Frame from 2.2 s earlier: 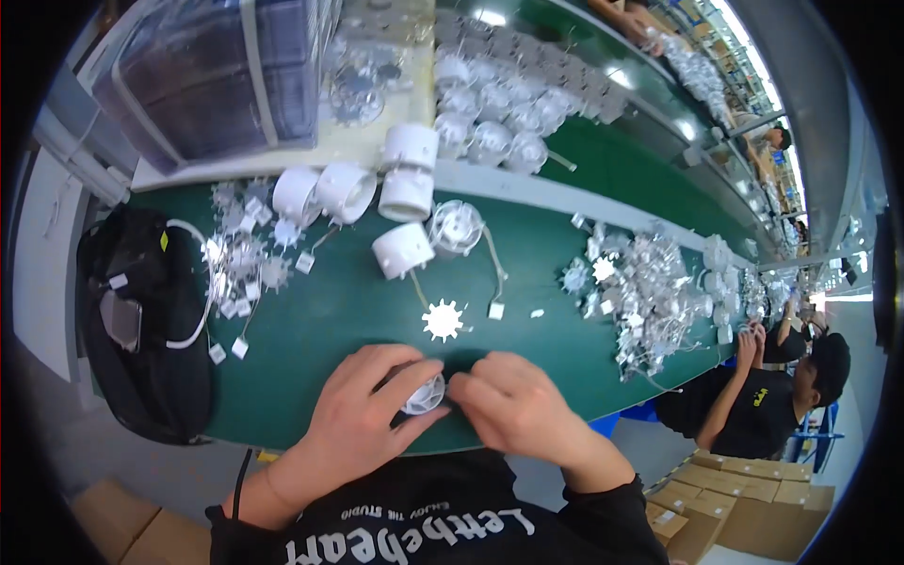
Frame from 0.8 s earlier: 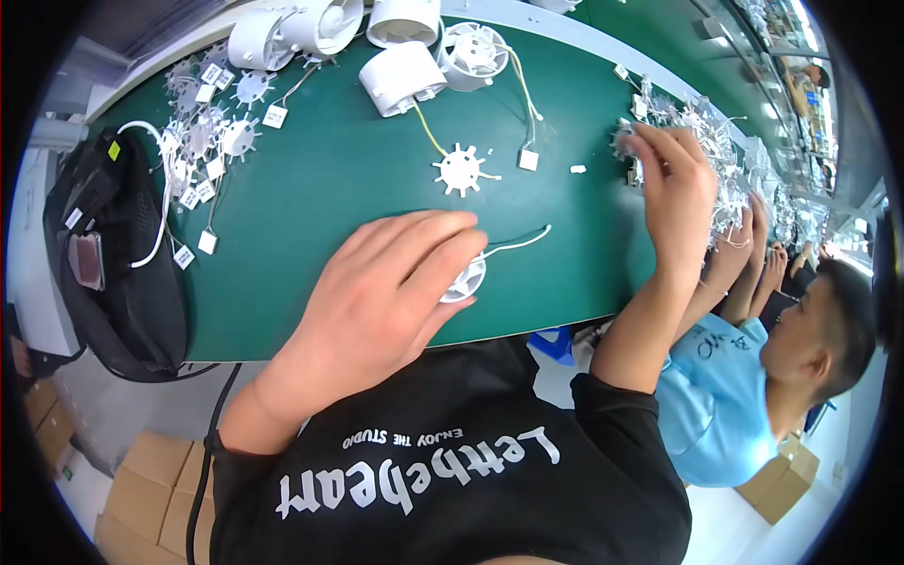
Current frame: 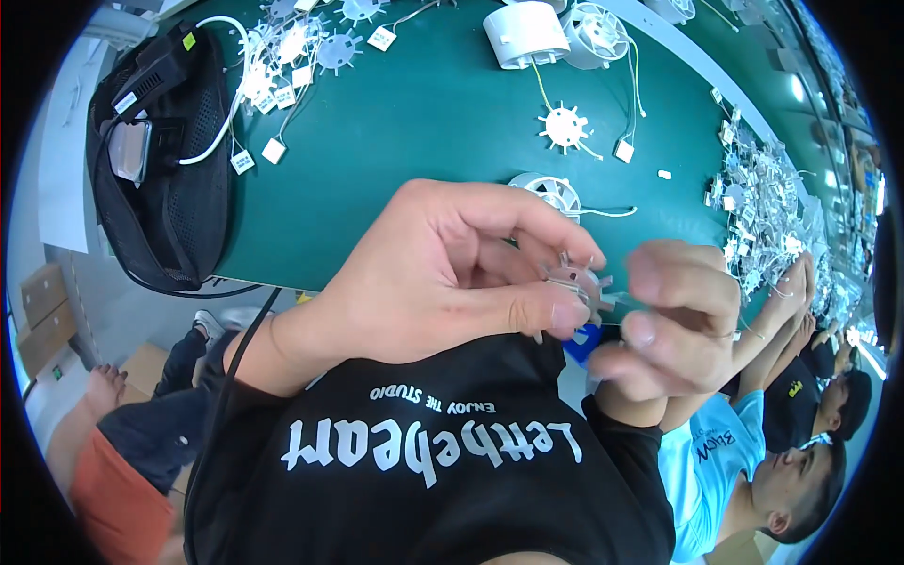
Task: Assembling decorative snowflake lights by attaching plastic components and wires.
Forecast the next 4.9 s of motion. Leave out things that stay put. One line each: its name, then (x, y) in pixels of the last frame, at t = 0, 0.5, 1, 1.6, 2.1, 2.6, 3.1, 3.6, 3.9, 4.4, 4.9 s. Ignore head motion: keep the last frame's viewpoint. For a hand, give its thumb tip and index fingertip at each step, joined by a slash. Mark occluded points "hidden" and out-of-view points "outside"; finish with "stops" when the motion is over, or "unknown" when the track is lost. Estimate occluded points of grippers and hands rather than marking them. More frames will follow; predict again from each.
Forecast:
white round plastic housing with wire: (545, 199) (546, 216) (538, 224) (548, 216) (565, 208) hidden hidden hidden hidden hidden hidden
white round plastic housing with wire: (525, 35) (525, 35) (525, 35) (525, 35) (525, 35) (525, 35) (556, 185) (540, 246) (543, 237) (542, 214) (508, 213)
silver snowflake plate with wire: (579, 287) (571, 228) (552, 232) (552, 219) (567, 245) hidden hidden hidden hidden hidden hidden
left hand: (575, 313)/(585, 264) (544, 255)/(557, 176) (530, 257)/(549, 203) (536, 258)/(546, 196) (567, 284)/(564, 179) (501, 190)/(528, 123) (522, 251)/(572, 193) (518, 270)/(565, 204) (512, 266)/(561, 202) (514, 240)/(556, 173) (487, 238)/(534, 170)
right hand: (569, 340)/(603, 312) (555, 275)/(592, 209) (537, 282)/(562, 228) (592, 249)/(600, 221) (582, 264)/(598, 187) outside (575, 240)/(579, 160) (554, 292)/(557, 232) (538, 313)/(540, 281) (535, 310)/(539, 298) (751, 166)/(777, 142)

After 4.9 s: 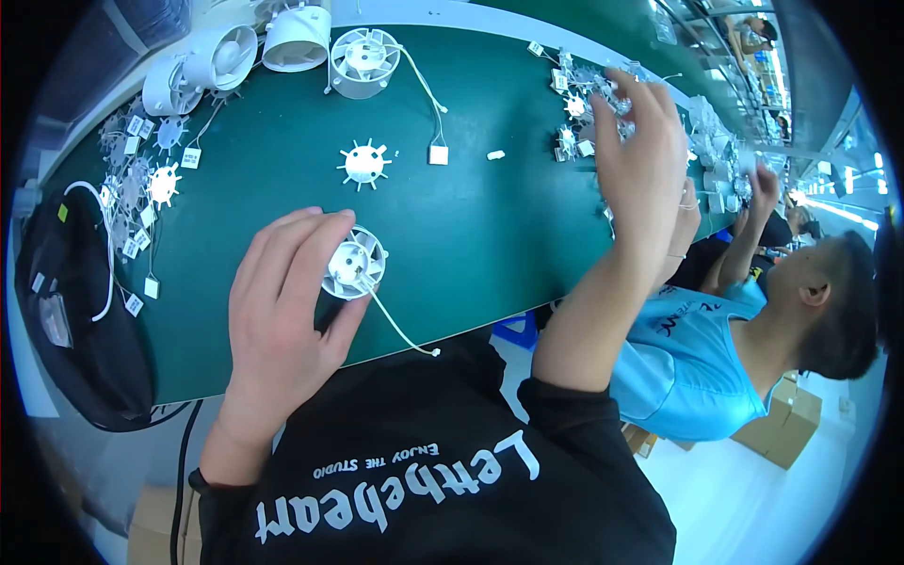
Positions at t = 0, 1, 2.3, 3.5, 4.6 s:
white round plastic housing with wire: (352, 263) (338, 272) (371, 271) (379, 286) (373, 277)
silver snowflake plate with wire: hidden (483, 170) (390, 261) (382, 288) (374, 279)
left hand: (349, 289)/(351, 220) (376, 329)/(326, 214) (380, 305)/(364, 216) (389, 319)/(366, 263) (378, 307)/(356, 258)
right hand: (594, 100)/(615, 64) (486, 185)/(482, 103) (387, 304)/(393, 240) (385, 322)/(383, 277) (423, 288)/(424, 270)

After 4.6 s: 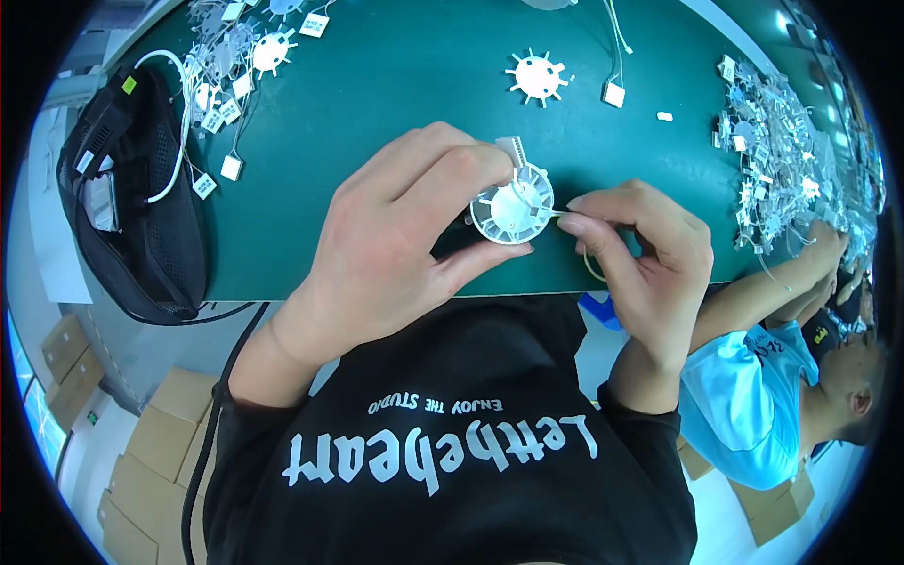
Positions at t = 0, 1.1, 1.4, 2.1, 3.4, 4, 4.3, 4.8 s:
white round plastic housing with wire: hidden hidden hidden hidden (453, 202) (464, 203) (470, 204) (484, 157)
left hand: (506, 240)/(507, 174) (517, 193)/(507, 88) (469, 208)/(488, 161) (455, 218)/(474, 170) (470, 195)/(484, 153) (462, 225)/(486, 185) (475, 229)/(492, 188) (564, 264)/(545, 146)

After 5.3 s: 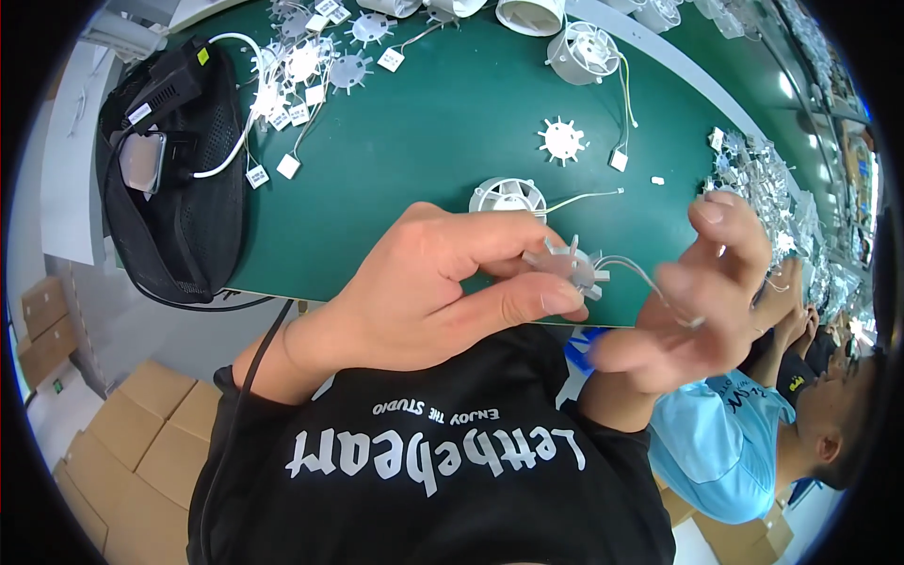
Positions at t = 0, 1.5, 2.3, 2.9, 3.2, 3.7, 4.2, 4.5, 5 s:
white round plastic housing with wire: (507, 202) (515, 222) (515, 223) (531, 220) (575, 129) hidden hidden hidden hidden
white round plastic housing with wire: hidden hidden hidden hidden hidden hidden (647, 152) (534, 241) (519, 246)
silver snowflake plate with wire: (568, 268) (525, 226) (516, 227) (531, 239) hidden hidden hidden hidden hidden
left hand: (568, 300)/(564, 272) (509, 255)/(509, 198) (514, 258)/(512, 197) (519, 281)/(511, 198) (525, 244)/(522, 164) (510, 254)/(535, 204) (499, 260)/(506, 162) (518, 274)/(560, 184) (497, 274)/(538, 212)
right hand: (710, 314)/(697, 234) (538, 259)/(539, 210) (572, 247)/(580, 214) (551, 255)/(552, 181) (612, 126)/(594, 94) (706, 31)/(725, 30) (622, 187)/(635, 125) (559, 279)/(554, 245) (594, 235)/(598, 228)

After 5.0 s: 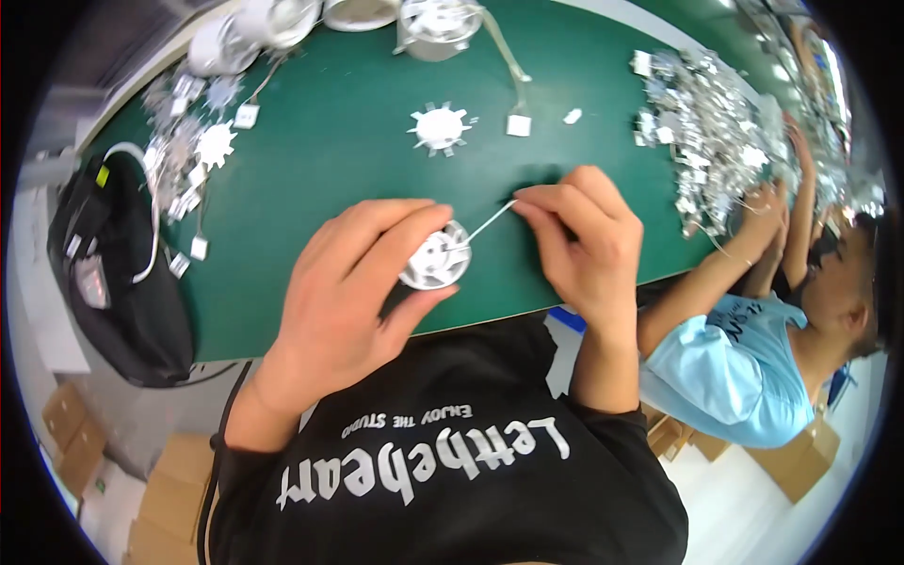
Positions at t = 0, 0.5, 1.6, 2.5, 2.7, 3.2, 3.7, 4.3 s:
white round plastic housing with wire: (435, 254) (432, 249) (433, 255) (417, 249) (417, 249) (417, 249) (417, 249) (442, 248)
silver snowflake plate with wire: hidden hidden hidden (554, 47) (408, 125) (330, 144) (453, 268) (459, 248)
silver snowflake plate with wire: hidden hidden hidden (546, 70) (518, 75) stops
small tangle of wired snowflake plates: hidden hidden hidden (552, 109) (534, 121) stops
left hand: (427, 286)/(441, 215) (433, 279)/(441, 212) (439, 283)/(445, 211) (483, 243)/(410, 87) (480, 209)/(412, 36) (319, 182)/(333, 82) (440, 323)/(416, 178) (451, 289)/(428, 222)
right hand: (526, 213)/(525, 205) (685, 75)/(679, 45) (812, 129)/(830, 109) outside unknown

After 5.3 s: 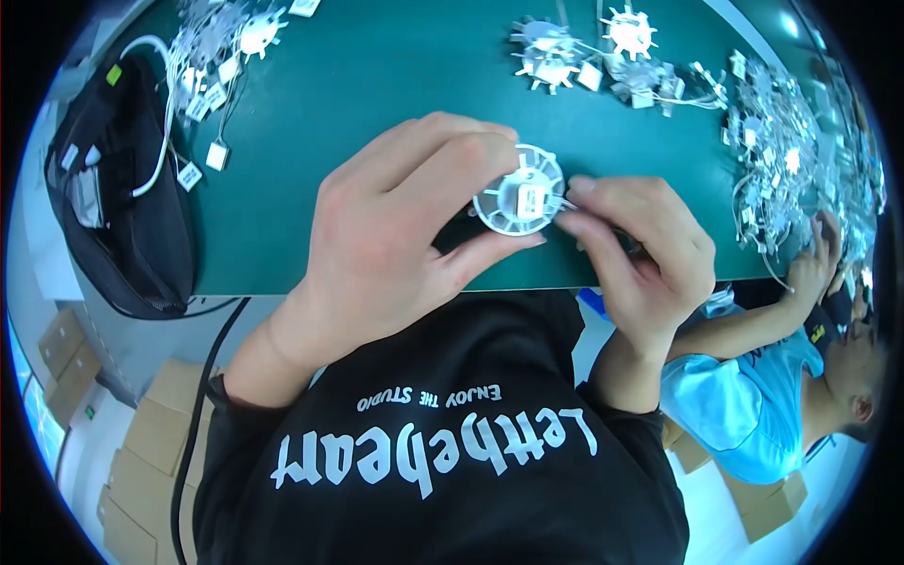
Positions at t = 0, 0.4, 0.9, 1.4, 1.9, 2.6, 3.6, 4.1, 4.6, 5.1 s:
white round plastic housing with wire: (518, 189) (519, 185) (546, 190) hidden hidden hidden hidden hidden hidden hidden
white round plastic housing with wire: outside outside outside outside (565, 85) (510, 212) (516, 211) (516, 211) (516, 211) (500, 202)
silver snowflake plate with wire: (521, 194) (516, 191) (539, 223) hidden hidden hidden hidden hidden hidden hidden
silver snowflake plate with wire: (629, 30) (629, 30) (629, 30) (629, 30) (629, 30) (629, 30) (611, 230) (556, 290) (548, 254) (525, 206)
left hand: (511, 225)/(509, 166) (513, 231)/(515, 163) (523, 258)/(515, 145) (498, 237)/(524, 165) (510, 239)/(481, 113) (501, 238)/(531, 161) (499, 64)/(647, 201) (493, 156)/(557, 203) (530, 304)/(534, 170) (512, 249)/(501, 163)
right hand: (566, 216)/(584, 183) (582, 226)/(589, 190) (554, 264)/(558, 146) (561, 5)/outside (595, 140)/(589, 25) (569, 190)/(583, 181) (846, 308)/(824, 250) (631, 391)/(637, 331) (530, 326)/(564, 256) (521, 259)/(535, 194)

